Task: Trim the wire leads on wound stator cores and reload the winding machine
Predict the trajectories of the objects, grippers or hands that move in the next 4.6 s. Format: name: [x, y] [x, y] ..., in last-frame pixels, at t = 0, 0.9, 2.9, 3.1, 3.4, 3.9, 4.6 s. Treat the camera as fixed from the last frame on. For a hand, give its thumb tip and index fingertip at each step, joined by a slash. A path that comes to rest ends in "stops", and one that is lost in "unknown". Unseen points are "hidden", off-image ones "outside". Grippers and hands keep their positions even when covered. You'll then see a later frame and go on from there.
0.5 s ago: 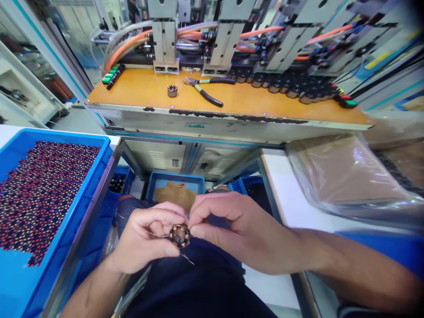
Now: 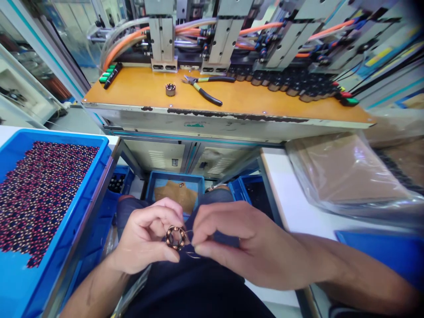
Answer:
copper-wound stator core: [176, 238] [180, 247] [190, 232] [195, 236] [186, 216] [191, 223] [194, 221]
left hand: [182, 265]/[182, 231] [181, 275]/[189, 237] [172, 250]/[173, 223] [193, 236]/[200, 233] [188, 239]/[182, 220] [188, 227]/[196, 222] [188, 219]/[198, 221]
right hand: [196, 244]/[199, 251] [196, 248]/[192, 247] [208, 235]/[204, 236] [205, 236]/[203, 236] [203, 217]/[201, 220] [205, 224]/[203, 227] [209, 219]/[207, 224]

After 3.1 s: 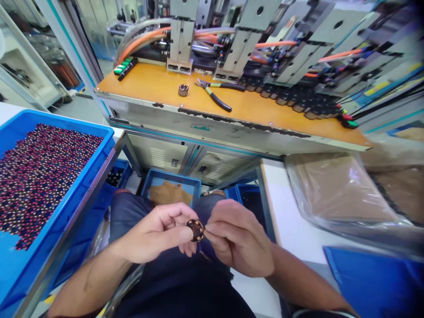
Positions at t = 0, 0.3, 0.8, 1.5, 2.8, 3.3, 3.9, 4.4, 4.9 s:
copper-wound stator core: [195, 231] [188, 210] [192, 218] [196, 216] [183, 201] [193, 199] [192, 207] [188, 207] [180, 209]
left hand: [194, 230]/[199, 228] [188, 232]/[185, 214] [189, 221]/[197, 218] [189, 213]/[198, 217] [174, 203]/[175, 196] [193, 220]/[193, 190] [189, 219]/[195, 202] [184, 218]/[199, 207] [174, 222]/[188, 215]
right hand: [205, 231]/[203, 231] [205, 213]/[202, 216] [207, 219]/[205, 222] [212, 214]/[209, 219] [183, 215]/[179, 201] [198, 207]/[197, 203] [202, 211]/[200, 213] [218, 239]/[211, 242] [201, 191]/[207, 203]

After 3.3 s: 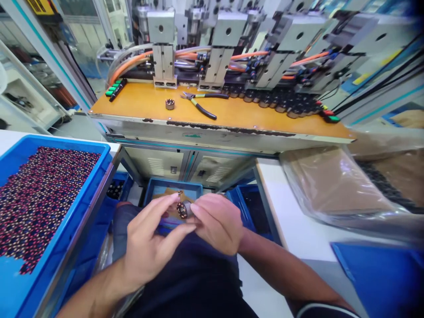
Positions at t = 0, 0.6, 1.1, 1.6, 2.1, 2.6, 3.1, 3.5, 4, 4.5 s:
copper-wound stator core: [184, 209] [184, 217] [180, 218] [172, 221] [149, 210] [148, 201] [160, 206] [159, 210] [160, 210] [159, 215]
green-and-black wire cutters: [200, 102] [200, 102] [200, 102] [200, 102] [194, 101] [216, 176] [197, 243] [195, 243] [195, 242] [199, 234]
left hand: [187, 230]/[182, 201] [183, 229]/[186, 213] [178, 229]/[189, 217] [169, 234]/[179, 226] [150, 222]/[154, 216] [151, 210]/[154, 204] [160, 217]/[164, 210] [158, 220]/[163, 212] [160, 222]/[164, 215] [158, 228]/[159, 223]
right hand: [189, 217]/[188, 213] [192, 220]/[190, 223] [207, 247]/[201, 251] [189, 201]/[196, 213] [184, 112]/[197, 109] [215, 185]/[205, 166] [201, 261]/[180, 221] [197, 260]/[178, 223] [196, 260]/[178, 225] [199, 255]/[179, 224]

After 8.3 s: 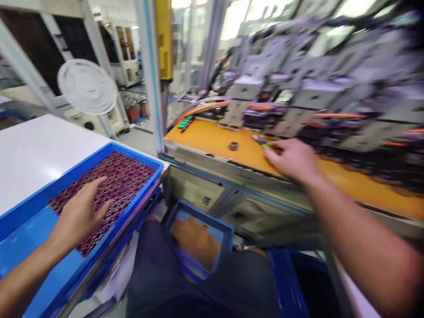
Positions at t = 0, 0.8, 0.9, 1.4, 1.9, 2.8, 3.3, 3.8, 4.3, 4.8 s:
copper-wound stator core: [233, 146] [227, 198] [224, 224] [222, 252] [224, 259] [234, 269] [237, 282] [245, 303] [238, 294] [239, 301]
green-and-black wire cutters: [268, 146] [282, 149] stops
left hand: [117, 201]/[112, 181] [243, 207]/[227, 172] [235, 237]/[224, 199] [226, 264]/[221, 227] [230, 274]/[226, 234] [242, 296]/[247, 266] [246, 301]/[254, 278] outside/[259, 299] [247, 317]/[255, 291] outside/[253, 290]
right hand: [267, 147]/[269, 148] [284, 151]/[285, 139] [282, 198]/[278, 180] outside [245, 268]/[247, 277] [254, 272]/[260, 286] [264, 291]/[276, 300] [247, 283]/[256, 292] [260, 293]/[262, 305] [264, 307]/outside

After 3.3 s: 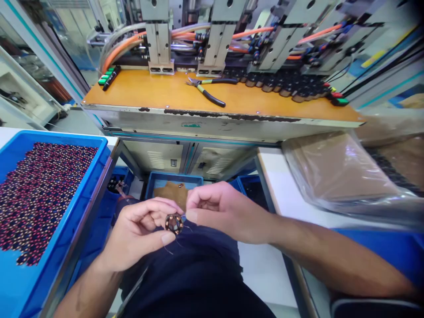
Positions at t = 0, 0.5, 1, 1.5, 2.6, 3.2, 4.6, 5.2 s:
copper-wound stator core: [174, 223] [179, 237] [175, 233] [174, 238] [174, 245] [176, 233] [161, 222] [160, 238]
left hand: [176, 236]/[178, 215] [179, 253]/[184, 229] [177, 248]/[178, 226] [173, 261]/[175, 227] [169, 279]/[180, 237] [174, 257]/[182, 224] [121, 255]/[156, 220] [116, 261]/[149, 235]
right hand: [184, 222]/[198, 223] [167, 223]/[177, 227] [182, 225]/[185, 234] [177, 236]/[190, 247] [183, 249]/[181, 241] [189, 232]/[187, 230] unknown

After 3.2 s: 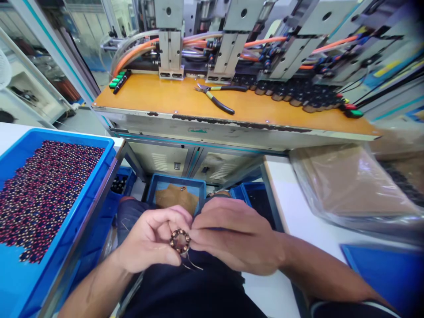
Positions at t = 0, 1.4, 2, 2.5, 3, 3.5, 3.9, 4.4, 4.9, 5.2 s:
copper-wound stator core: [180, 241] [144, 236] [140, 255] [134, 264] [168, 236] [148, 236] [163, 231] [173, 230] [161, 221] [156, 218]
left hand: [180, 268]/[188, 233] [124, 261]/[160, 226] [120, 267]/[153, 241] [116, 288]/[130, 246] [143, 296]/[145, 252] [150, 245]/[159, 230] [165, 248]/[147, 238] [175, 242]/[177, 215] [168, 236]/[158, 225] [164, 234]/[148, 228]

